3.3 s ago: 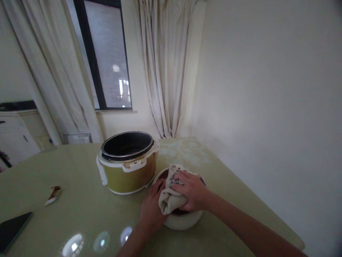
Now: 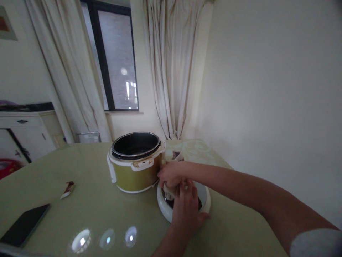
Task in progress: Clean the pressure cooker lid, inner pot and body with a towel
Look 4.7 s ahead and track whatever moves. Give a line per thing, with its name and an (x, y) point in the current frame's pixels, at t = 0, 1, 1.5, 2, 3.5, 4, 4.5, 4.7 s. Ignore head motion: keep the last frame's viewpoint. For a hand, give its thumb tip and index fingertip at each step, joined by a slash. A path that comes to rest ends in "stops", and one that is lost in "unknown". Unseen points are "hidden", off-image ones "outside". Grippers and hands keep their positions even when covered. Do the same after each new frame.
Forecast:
beige patterned towel: hidden (173, 172) (163, 187) (165, 202) (222, 202) (206, 177) (210, 183) (205, 177)
left hand: (208, 213)/(195, 184) (208, 216)/(197, 185) (211, 216)/(197, 186) (211, 216)/(197, 190) (203, 206)/(195, 182) (186, 187)/(190, 176) (190, 189)/(189, 178) (190, 187)/(188, 178)

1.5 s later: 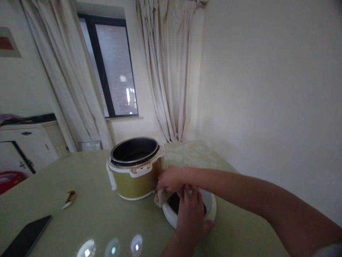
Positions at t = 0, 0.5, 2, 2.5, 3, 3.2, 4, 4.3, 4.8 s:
beige patterned towel: (164, 193) (166, 208) (225, 206) (208, 180) (212, 186) (207, 180) (215, 186) (233, 228) (221, 191)
left hand: (215, 221)/(198, 190) (214, 221)/(198, 194) (205, 211)/(196, 185) (188, 191)/(191, 179) (191, 193)/(190, 182) (191, 191)/(189, 182) (194, 189)/(191, 183) (195, 185)/(192, 179) (196, 188)/(195, 177)
right hand: (167, 191)/(162, 194) (167, 210)/(162, 213) (207, 195)/(205, 192) (200, 172)/(200, 169) (200, 174)/(201, 172) (199, 170)/(200, 167) (207, 171)/(208, 170) (219, 202)/(217, 197) (209, 174)/(209, 172)

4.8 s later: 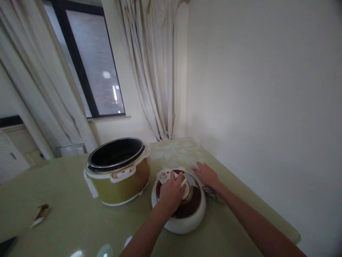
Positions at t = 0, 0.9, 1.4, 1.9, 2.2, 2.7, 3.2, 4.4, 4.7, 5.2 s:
round white and brown pressure cooker lid: (178, 201) (177, 197) (177, 196) (178, 194) (178, 193) (177, 195) (177, 195) (178, 194) (175, 197) (174, 195)
beige patterned towel: (206, 184) (204, 188) (203, 199) (185, 210) (169, 215) (193, 227) (183, 226) (178, 208) (193, 201) (154, 190)
left hand: (183, 184)/(182, 173) (180, 177)/(180, 168) (181, 178)/(180, 170) (182, 181)/(180, 172) (181, 182)/(180, 174) (182, 182)/(180, 175) (180, 181)/(180, 171) (179, 180)/(179, 174) (180, 189)/(180, 175) (192, 195)/(186, 179)
right hand: (195, 170)/(196, 167) (196, 176)/(196, 172) (195, 196)/(192, 186) (154, 206)/(151, 197) (149, 230)/(150, 224) (183, 241)/(178, 230) (175, 243)/(170, 232) (150, 211)/(145, 203) (196, 213)/(189, 194) (149, 206)/(145, 204)

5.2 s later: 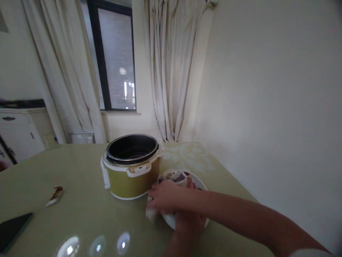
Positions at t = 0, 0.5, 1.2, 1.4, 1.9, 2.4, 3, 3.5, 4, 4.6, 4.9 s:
round white and brown pressure cooker lid: (183, 201) (185, 201) (186, 201) (186, 202) (192, 212) (195, 212) (194, 211) (193, 208) (192, 206) (187, 203) (187, 204)
beige patterned towel: (163, 192) (177, 175) (174, 169) (166, 174) (166, 179) (167, 188) (166, 176) (207, 180) (240, 206) (193, 168) (193, 177)
left hand: (202, 204)/(197, 185) (207, 209)/(197, 185) (213, 223)/(198, 186) (213, 224)/(199, 190) (221, 243)/(207, 200) (220, 243)/(208, 202) (219, 244)/(207, 202) (216, 243)/(207, 203) (212, 241)/(206, 202) (205, 232)/(201, 198) (205, 231)/(199, 198)
right hand: (158, 207)/(154, 205) (184, 176)/(177, 176) (178, 167)/(172, 169) (169, 172)/(160, 176) (167, 182)/(160, 186) (168, 191)/(160, 197) (168, 185)/(161, 187) (195, 176)/(192, 172) (221, 205)/(218, 199) (186, 168)/(180, 166) (187, 174)/(183, 171)

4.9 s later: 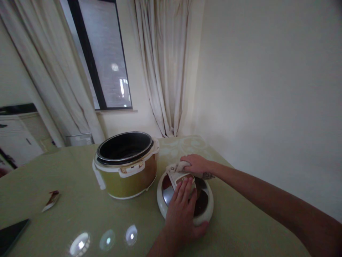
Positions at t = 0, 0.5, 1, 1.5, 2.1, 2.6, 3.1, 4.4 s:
round white and brown pressure cooker lid: (185, 198) (185, 199) (183, 196) (184, 198) (185, 199) (197, 205) hidden (183, 200)
beige patterned towel: (191, 170) (173, 168) (193, 171) (187, 170) (165, 164) (164, 205) (165, 206) (197, 176)
left hand: (204, 223)/(198, 191) (209, 226)/(198, 190) (206, 225)/(196, 190) (202, 224)/(196, 191) (209, 232)/(199, 193) (216, 238)/(207, 199) unknown
right hand: (185, 168)/(181, 165) (167, 168)/(165, 164) (182, 175)/(179, 175) (181, 175)/(179, 173) (161, 178)/(158, 174) (164, 207)/(159, 209) (164, 213)/(160, 218) (177, 174)/(180, 171)

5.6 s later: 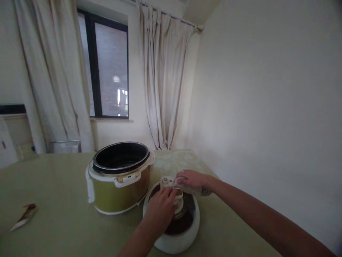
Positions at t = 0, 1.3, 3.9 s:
round white and brown pressure cooker lid: (172, 215) (172, 215) (176, 208)
beige patterned towel: hidden (194, 194) (179, 236)

